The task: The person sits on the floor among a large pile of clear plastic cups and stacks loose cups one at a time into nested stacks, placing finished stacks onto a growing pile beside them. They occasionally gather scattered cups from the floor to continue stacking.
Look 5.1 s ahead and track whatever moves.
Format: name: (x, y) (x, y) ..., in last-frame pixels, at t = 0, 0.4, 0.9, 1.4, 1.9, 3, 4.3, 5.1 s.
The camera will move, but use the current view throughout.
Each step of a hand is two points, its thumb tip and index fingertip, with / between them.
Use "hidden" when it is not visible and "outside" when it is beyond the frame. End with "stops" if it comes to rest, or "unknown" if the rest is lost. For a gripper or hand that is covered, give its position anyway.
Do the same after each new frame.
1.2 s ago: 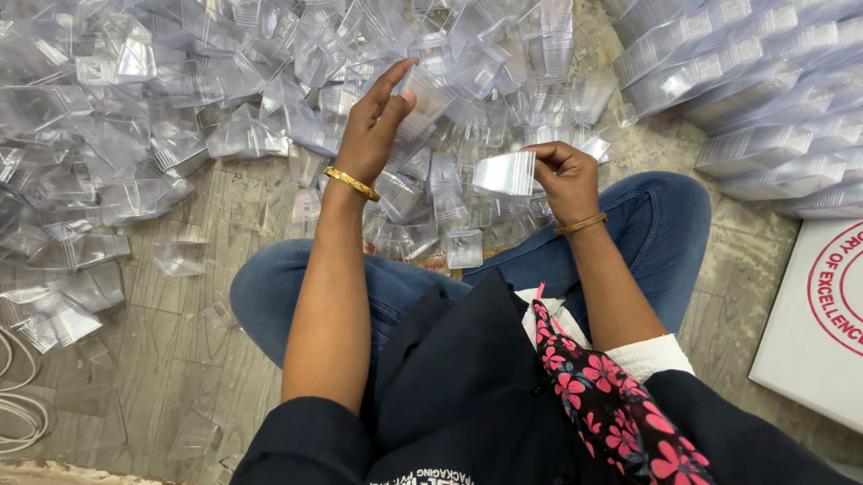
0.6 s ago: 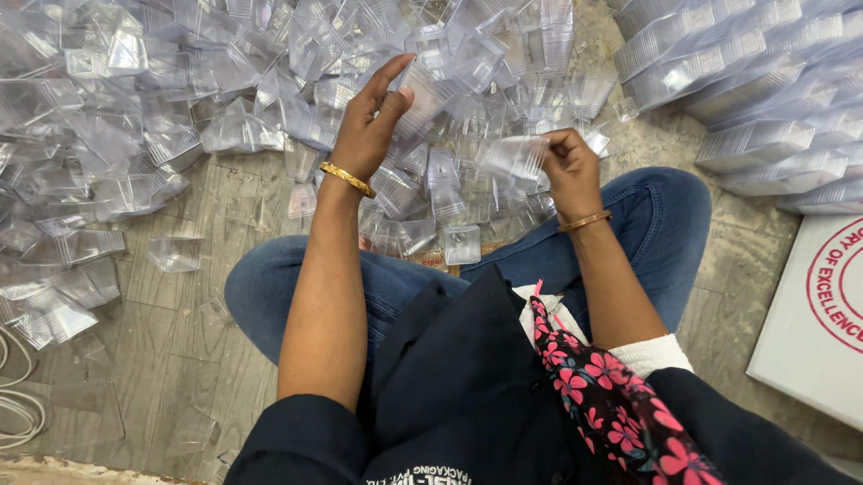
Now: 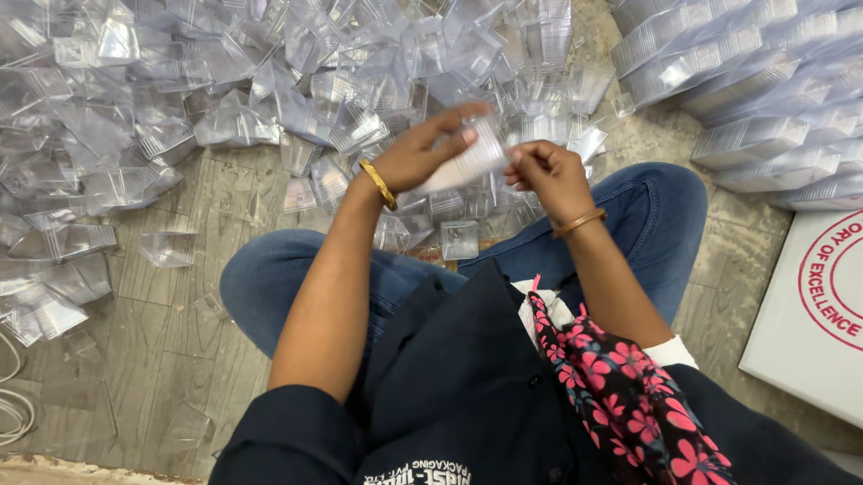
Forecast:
tall stack of clear plastic cups: (449, 162) (410, 126) (430, 159) (439, 172) (456, 161) (449, 166) (443, 170) (431, 126)
short stack of clear plastic cups: hidden (508, 180) (539, 160) (537, 149) (539, 137) (546, 130) (531, 136) hidden
left hand: (472, 136)/(486, 111) (392, 60)/(394, 58) (448, 103)/(436, 105) (464, 125)/(454, 129) (466, 121)/(477, 113) (469, 126)/(462, 117) (451, 114)/(467, 123) (387, 57)/(427, 59)
right hand: (513, 168)/(507, 162) (515, 170)/(513, 161) (557, 147)/(553, 139) (555, 135)/(549, 133) (574, 137)/(569, 128) (555, 138)/(589, 110) (564, 115)/(583, 94) (493, 179)/(514, 123)

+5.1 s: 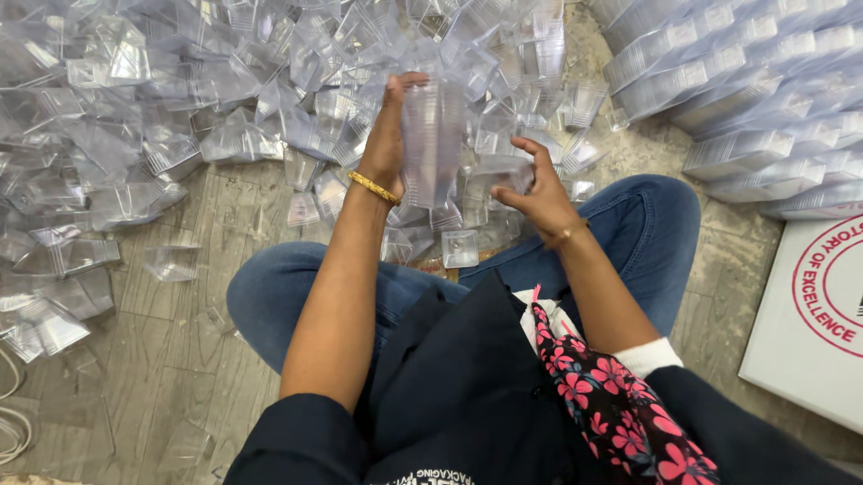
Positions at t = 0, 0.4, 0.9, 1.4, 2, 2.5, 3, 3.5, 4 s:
tall stack of clear plastic cups: (431, 143) (429, 128) (458, 115) (408, 119) (675, 143) (748, 174) (755, 109) (753, 119) (753, 119)
clear plastic cup: (502, 176) (460, 184) hidden hidden hidden hidden hidden hidden hidden
left hand: (389, 78)/(427, 79) (366, 83)/(397, 56) (420, 90)/(405, 54) (370, 85)/(427, 64) (387, 87)/(420, 79) (384, 95)/(423, 105) (374, 103)/(411, 114) (421, 147)/(419, 133) (444, 211)/(437, 185)
right hand: (491, 193)/(511, 139) (440, 209)/(471, 132) (452, 177)/(505, 111) (440, 216)/(492, 106) (684, 178)/(708, 137) (778, 142)/(750, 140) (812, 72)/(771, 80) (604, 172)/(611, 153) (503, 223)/(516, 192)

